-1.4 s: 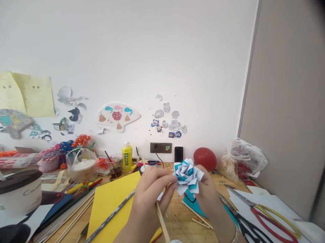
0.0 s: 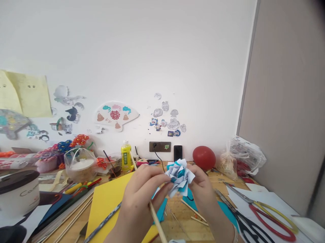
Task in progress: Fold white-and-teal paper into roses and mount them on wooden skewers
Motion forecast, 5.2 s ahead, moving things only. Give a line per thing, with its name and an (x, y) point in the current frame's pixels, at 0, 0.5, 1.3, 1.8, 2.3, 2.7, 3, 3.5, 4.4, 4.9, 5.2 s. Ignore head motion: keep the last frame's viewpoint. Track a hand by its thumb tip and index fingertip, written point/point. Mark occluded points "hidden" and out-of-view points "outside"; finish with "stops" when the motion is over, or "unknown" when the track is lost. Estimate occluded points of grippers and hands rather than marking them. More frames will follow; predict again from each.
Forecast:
white-and-teal paper rose on a skewer: (180, 177) (179, 177) (179, 176) (179, 177) (182, 178) (184, 181) (184, 183) (182, 185) (178, 179) stops
white paper rose on a skewer: (164, 238) (184, 239) (190, 236) (191, 238) (163, 236) (147, 231) (147, 232) (147, 233) (160, 235) (156, 234) (159, 234)
left hand: (166, 182)/(170, 183) (166, 183)/(171, 182) (163, 186)/(170, 185) (164, 187)/(170, 185) (164, 195)/(170, 189) (162, 189)/(172, 189) (163, 189)/(174, 188) (164, 188)/(171, 194) (166, 198)/(172, 190) (164, 194)/(170, 188) (164, 199)/(171, 189)
right hand: (186, 176)/(183, 178) (185, 176)/(183, 177) (186, 176)/(184, 179) (185, 178)/(183, 180) (187, 179)/(186, 179) (184, 174)/(177, 172) (181, 175)/(177, 174) (183, 176)/(176, 178) (178, 177)/(172, 175) stops

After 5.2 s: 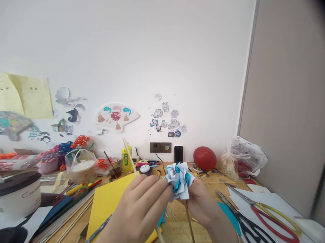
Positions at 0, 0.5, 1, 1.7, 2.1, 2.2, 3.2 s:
white-and-teal paper rose on a skewer: (179, 180) (184, 176) (189, 175) (176, 180) (170, 178) (172, 178) (159, 190)
white paper rose on a skewer: (160, 236) (159, 234) (156, 230) (144, 235) (183, 228) (164, 231) (153, 224)
left hand: (165, 200)/(172, 191) (163, 195)/(174, 186) (170, 196)/(182, 185) (155, 174)/(164, 174) (168, 186)/(167, 176) (168, 187)/(170, 178) (151, 187)/(148, 196)
right hand: (180, 178)/(174, 175) (186, 174)/(179, 168) (194, 172)/(183, 166) (192, 186)/(184, 187) (184, 195)/(176, 192) (184, 197)/(176, 192) (168, 208)/(161, 206)

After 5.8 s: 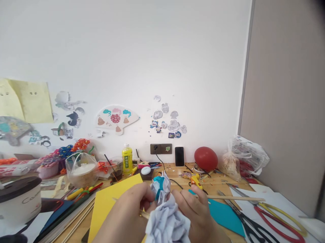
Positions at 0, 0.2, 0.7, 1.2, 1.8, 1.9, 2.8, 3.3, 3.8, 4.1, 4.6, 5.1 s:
white-and-teal paper rose on a skewer: (161, 188) (162, 188) (169, 178) (175, 176) (172, 178) (173, 178) (170, 181) (171, 180) (173, 178) (179, 173) (185, 170) (177, 179)
white paper rose on a skewer: (168, 224) (191, 231) (205, 235) (199, 236) (187, 234) (186, 235) (184, 237) (188, 241) (187, 239) (131, 172) (139, 176) (155, 233)
left hand: (150, 202)/(148, 210) (153, 201)/(154, 211) (163, 196)/(164, 187) (161, 192)/(165, 184) (161, 188)/(164, 187) (160, 189)/(165, 185) (160, 187)/(165, 188) (166, 196)/(169, 192) (163, 200)/(169, 192) (170, 200)/(176, 189) (176, 203)/(185, 188) (160, 191)/(168, 188)
right hand: (178, 211)/(166, 203) (175, 202)/(167, 200) (185, 191)/(176, 188) (187, 185)/(180, 185) (185, 187)/(178, 188) (184, 187)/(178, 187) (184, 190)/(177, 191) (184, 188)/(178, 191) (184, 187)/(180, 192) (190, 182)/(186, 188) (195, 178)/(192, 183) (190, 183)/(187, 189)

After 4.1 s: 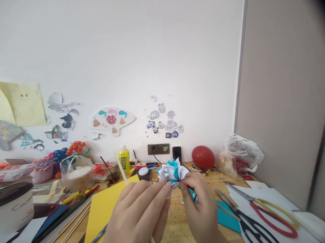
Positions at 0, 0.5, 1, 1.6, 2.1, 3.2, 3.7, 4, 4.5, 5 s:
white-and-teal paper rose on a skewer: (173, 173) (179, 169) (172, 179) (171, 180) (171, 181) (177, 183) (175, 184) (174, 188) (173, 189) (170, 192)
white paper rose on a skewer: (123, 174) (132, 178) (148, 235) (189, 240) (150, 236) (124, 177) (120, 178) (119, 175) (110, 177) (132, 234)
left hand: (163, 201)/(170, 189) (169, 204)/(178, 188) (154, 192)/(162, 188) (152, 190)/(159, 192) (155, 194)/(164, 191) (166, 214)/(172, 200) (150, 201)/(158, 190) (149, 200)/(160, 194) (151, 201)/(158, 192) (151, 192)/(163, 195)
right hand: (184, 182)/(180, 188) (190, 177)/(186, 183) (184, 182)/(181, 188) (183, 184)/(179, 188) (182, 186)/(179, 189) (190, 190)/(186, 189) (188, 189)/(184, 194) (185, 190)/(183, 192) (185, 187)/(180, 190) (180, 186)/(178, 194)

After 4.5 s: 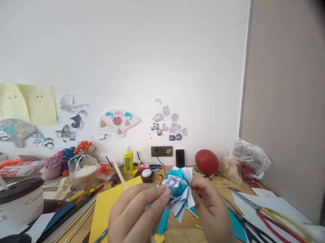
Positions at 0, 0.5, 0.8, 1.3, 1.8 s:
white paper rose on a skewer: (120, 175) (140, 232) (147, 235) (151, 238) (123, 174)
left hand: (157, 201)/(165, 192) (158, 193)/(169, 196) (159, 195)/(168, 198) (166, 199)/(172, 199) (159, 208)/(166, 201)
right hand: (191, 189)/(186, 192) (186, 188)/(183, 196) (183, 188)/(179, 194) (185, 188)/(181, 194) (187, 186)/(184, 191)

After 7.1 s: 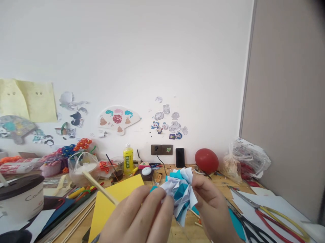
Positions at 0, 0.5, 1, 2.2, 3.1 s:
white-and-teal paper rose on a skewer: (180, 192) (188, 190) (181, 201) (182, 216) (174, 192)
white paper rose on a skewer: hidden hidden hidden (140, 231) (155, 238)
right hand: (189, 191)/(187, 191) (192, 188)/(191, 185) (191, 195)/(188, 199) (194, 210)/(189, 216) (185, 190)/(183, 195)

